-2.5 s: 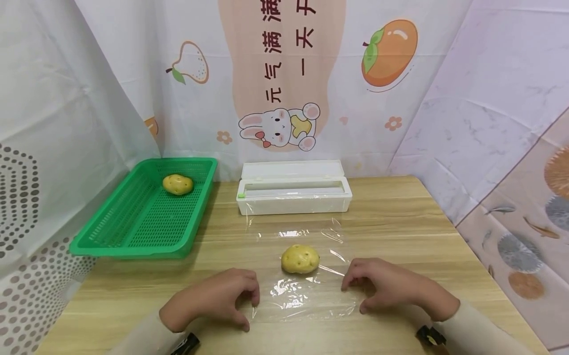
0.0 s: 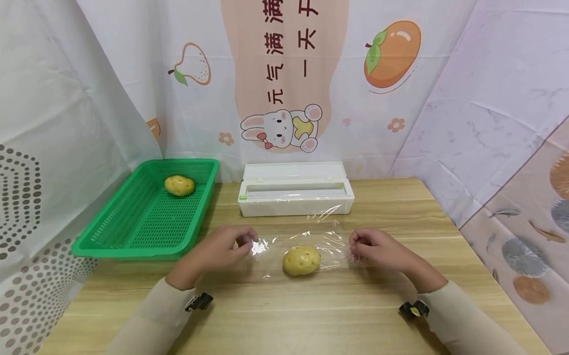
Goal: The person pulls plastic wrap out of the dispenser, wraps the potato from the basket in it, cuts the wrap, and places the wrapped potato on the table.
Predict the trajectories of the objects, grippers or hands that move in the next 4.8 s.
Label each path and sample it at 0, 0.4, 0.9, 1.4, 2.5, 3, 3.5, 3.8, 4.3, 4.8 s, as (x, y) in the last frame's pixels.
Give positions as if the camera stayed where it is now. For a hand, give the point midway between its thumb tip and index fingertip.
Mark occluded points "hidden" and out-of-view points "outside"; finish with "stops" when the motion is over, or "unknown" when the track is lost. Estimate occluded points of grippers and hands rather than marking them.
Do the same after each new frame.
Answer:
left hand: (250, 247) (252, 247) (256, 253) (259, 257) (253, 261) (265, 260) (289, 274) (289, 270) (288, 265) (288, 259)
right hand: (353, 251) (347, 255) (345, 260) (346, 260) (349, 260) (335, 258) (314, 269) (312, 268) (311, 264) (307, 258)

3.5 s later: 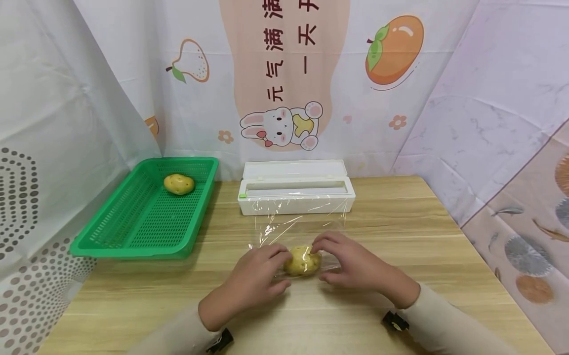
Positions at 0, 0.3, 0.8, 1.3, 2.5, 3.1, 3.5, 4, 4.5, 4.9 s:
yellow potato: (302, 260) (303, 260) (302, 259) (301, 255) (301, 242) (299, 237) stops
clear plastic wrap sheet: (300, 241) (301, 239) (301, 239) (300, 236) (300, 229) (298, 224) stops
left hand: (289, 273) (289, 270) (289, 264) (289, 258) (283, 239) (279, 229) (280, 227) (285, 235) stops
right hand: (315, 268) (313, 267) (311, 263) (308, 257) (309, 241) (309, 229) (309, 227) (309, 232) stops

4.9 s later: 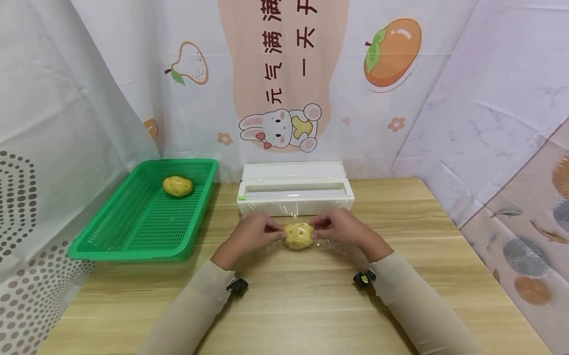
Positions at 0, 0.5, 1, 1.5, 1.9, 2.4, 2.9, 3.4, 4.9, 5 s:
clear plastic wrap sheet: (297, 227) (269, 229) stops
left hand: (282, 237) (272, 226) (240, 198) stops
right hand: (308, 234) (310, 230) (299, 214) (272, 199) (255, 198) (242, 199) (240, 199) (238, 198) (254, 200) (256, 200)

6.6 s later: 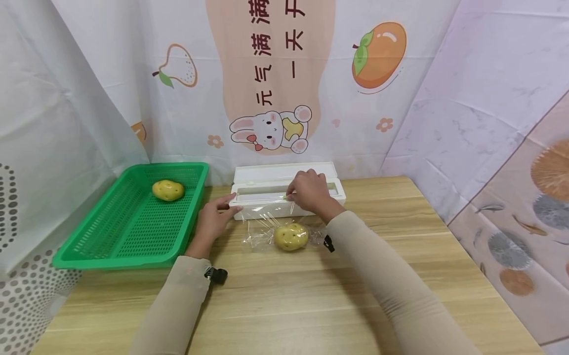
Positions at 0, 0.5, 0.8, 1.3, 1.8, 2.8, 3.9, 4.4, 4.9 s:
green slide cutter tab: (288, 196) (297, 195) (309, 196) (320, 195) (334, 195) stops
right hand: (284, 198) (293, 198) (305, 198) (318, 197) (333, 196) (339, 195) (332, 200) stops

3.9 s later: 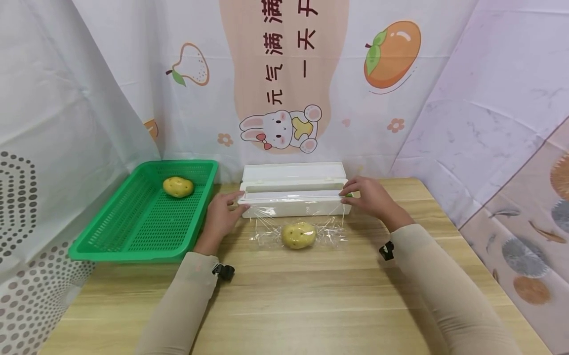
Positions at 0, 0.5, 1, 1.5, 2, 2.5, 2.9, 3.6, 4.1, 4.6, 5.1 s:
clear plastic wrap sheet: (297, 225) (297, 224) (297, 226) (297, 230) (297, 234) (298, 234) (297, 234) (298, 235) (298, 235) (298, 239) (299, 242)
left hand: (244, 199) (245, 203) (245, 208) (245, 217) (243, 233) (249, 242) (251, 240) (273, 235) (277, 238) (276, 246) (275, 244)
right hand: (340, 201) (340, 202) (343, 204) (348, 214) (351, 231) (343, 240) (341, 239) (316, 240) stops

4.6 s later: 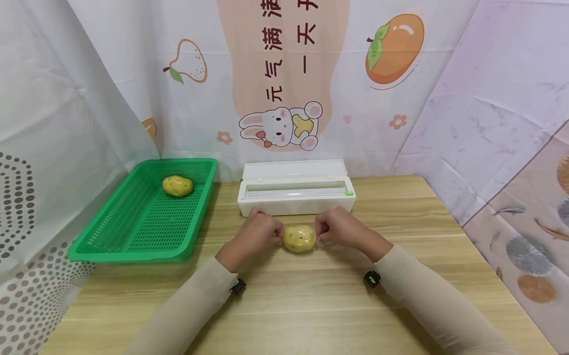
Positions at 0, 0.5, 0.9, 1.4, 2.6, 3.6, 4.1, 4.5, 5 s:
yellow potato: (299, 238) (300, 241) (300, 242) (302, 244) (299, 259) stops
clear plastic wrap sheet: (299, 238) (300, 241) (300, 242) (304, 246) (301, 267) (299, 262) (298, 262) (298, 260) (299, 255)
left hand: (277, 245) (276, 243) (284, 258) (288, 248) (294, 256) (292, 252) (290, 291) (294, 289) (291, 275)
right hand: (317, 242) (318, 243) (312, 234) (313, 245) (307, 291) (298, 295) (303, 293) (304, 296) (307, 277)

